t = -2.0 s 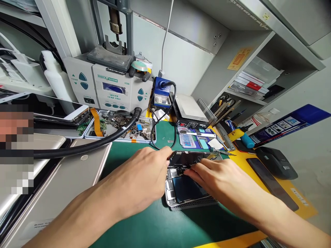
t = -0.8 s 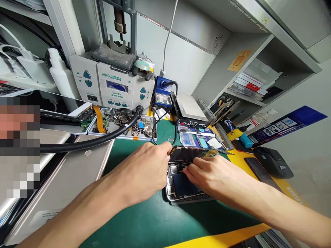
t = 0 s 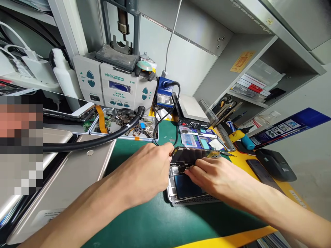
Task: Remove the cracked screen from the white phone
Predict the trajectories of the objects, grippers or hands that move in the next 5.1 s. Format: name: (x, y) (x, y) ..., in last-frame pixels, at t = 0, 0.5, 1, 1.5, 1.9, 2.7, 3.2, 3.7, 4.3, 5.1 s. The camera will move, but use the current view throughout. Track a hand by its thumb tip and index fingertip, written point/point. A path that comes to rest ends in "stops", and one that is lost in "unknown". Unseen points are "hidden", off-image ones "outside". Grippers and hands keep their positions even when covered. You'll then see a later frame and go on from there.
left hand: (168, 156)/(164, 167) (169, 156)/(165, 166) (168, 157)/(164, 167) (171, 155)/(164, 166) (171, 156)/(163, 163) (177, 154)/(170, 164) (176, 154)/(170, 163) (175, 154)/(169, 162) (173, 155)/(168, 164) (172, 157)/(165, 165)
right hand: (196, 174)/(199, 180) (193, 170)/(202, 177) (194, 174)/(189, 178) (193, 171)/(190, 177) (192, 171)/(189, 175) (208, 178)/(204, 179) (197, 171)/(191, 174) (198, 179)/(191, 182) (194, 172)/(198, 178) (193, 173)/(198, 180)

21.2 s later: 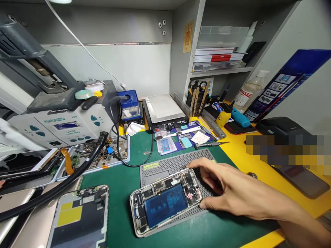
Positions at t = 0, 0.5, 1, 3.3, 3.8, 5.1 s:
opened white phone body: (165, 202) (168, 203) (170, 212) (167, 213) stops
right hand: (205, 201)/(190, 169) (208, 202)/(191, 172) (206, 218)/(192, 181) outside outside/(188, 234) unknown

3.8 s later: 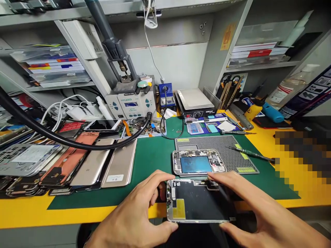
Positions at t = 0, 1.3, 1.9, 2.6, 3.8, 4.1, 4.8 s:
black phone screen assembly: (199, 201) (197, 243) (199, 245) (199, 247) (188, 241) (191, 241) (191, 244)
left hand: (169, 225)/(176, 183) outside/(186, 203) outside/(188, 204) outside/(184, 202) outside/(184, 201) outside/(186, 200) outside/(189, 201)
right hand: (228, 222)/(214, 176) (198, 233)/(188, 215) (205, 223)/(193, 218) (212, 225)/(199, 223) unknown

